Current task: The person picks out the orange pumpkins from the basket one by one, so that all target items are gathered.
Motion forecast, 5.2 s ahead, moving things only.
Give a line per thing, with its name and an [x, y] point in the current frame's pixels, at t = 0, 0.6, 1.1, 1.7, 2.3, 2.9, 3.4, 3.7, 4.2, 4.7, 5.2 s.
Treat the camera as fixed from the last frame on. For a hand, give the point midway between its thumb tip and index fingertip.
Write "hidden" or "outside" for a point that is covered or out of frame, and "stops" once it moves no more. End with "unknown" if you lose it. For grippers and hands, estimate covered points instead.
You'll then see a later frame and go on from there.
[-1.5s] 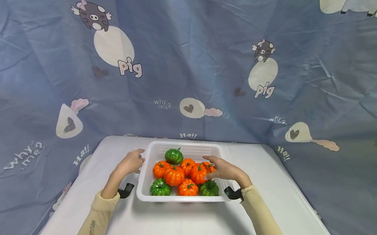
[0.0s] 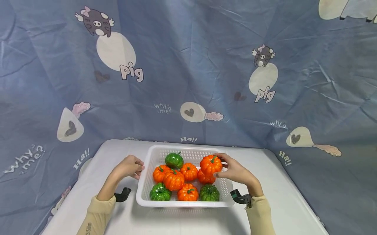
orange pumpkin: [211, 165] [238, 158] [243, 161] [242, 168] stops
right hand: [209, 165] [236, 159] [242, 161] [240, 167] [243, 166] [234, 154] [206, 160] [193, 164] [179, 169] [170, 178] [173, 176]

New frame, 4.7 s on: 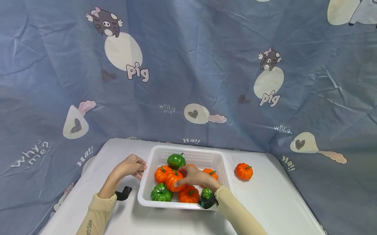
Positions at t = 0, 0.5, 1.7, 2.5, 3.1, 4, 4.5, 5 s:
orange pumpkin: [175, 181] [178, 179] [251, 161] [263, 177] stops
right hand: [172, 179] [175, 177] [248, 160] [262, 175] [261, 167] [202, 169] [190, 182] [186, 194]

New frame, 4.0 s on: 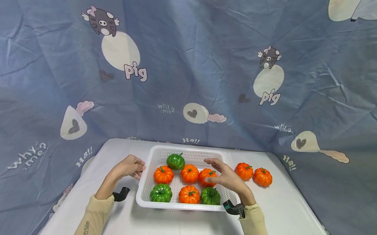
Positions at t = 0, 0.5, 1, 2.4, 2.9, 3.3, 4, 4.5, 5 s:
orange pumpkin: [189, 195] [189, 195] [188, 195] [211, 174] [246, 177] [256, 183] [253, 185] stops
right hand: [201, 169] [188, 182] [185, 194] [210, 174] [243, 176] [254, 183] [252, 183] [248, 173] [224, 168]

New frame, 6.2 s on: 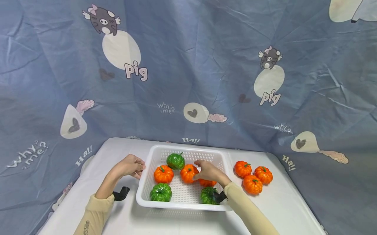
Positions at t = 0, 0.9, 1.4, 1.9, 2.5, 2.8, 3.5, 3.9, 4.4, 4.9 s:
orange pumpkin: [189, 174] [189, 174] [199, 169] [226, 173] [271, 181] [274, 189] stops
right hand: [189, 171] [186, 171] [196, 168] [223, 171] [268, 179] [271, 187] [266, 177] [241, 169] [217, 170] [205, 174]

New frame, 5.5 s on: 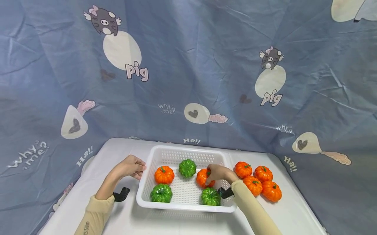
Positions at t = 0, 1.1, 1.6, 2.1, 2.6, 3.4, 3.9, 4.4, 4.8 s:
orange pumpkin: [206, 178] [216, 169] [250, 184] [266, 199] [264, 201] stops
right hand: [203, 179] [214, 168] [247, 182] [264, 197] [262, 198] [244, 175] [199, 168] [175, 172] [167, 173]

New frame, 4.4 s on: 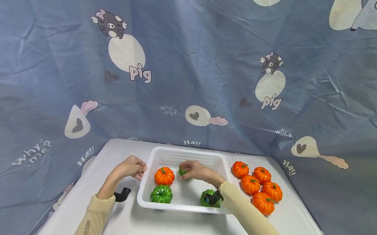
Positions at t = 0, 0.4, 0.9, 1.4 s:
orange pumpkin: [164, 176] [164, 176] [164, 176] [177, 172]
right hand: [175, 172] [168, 174] [163, 176] [175, 171]

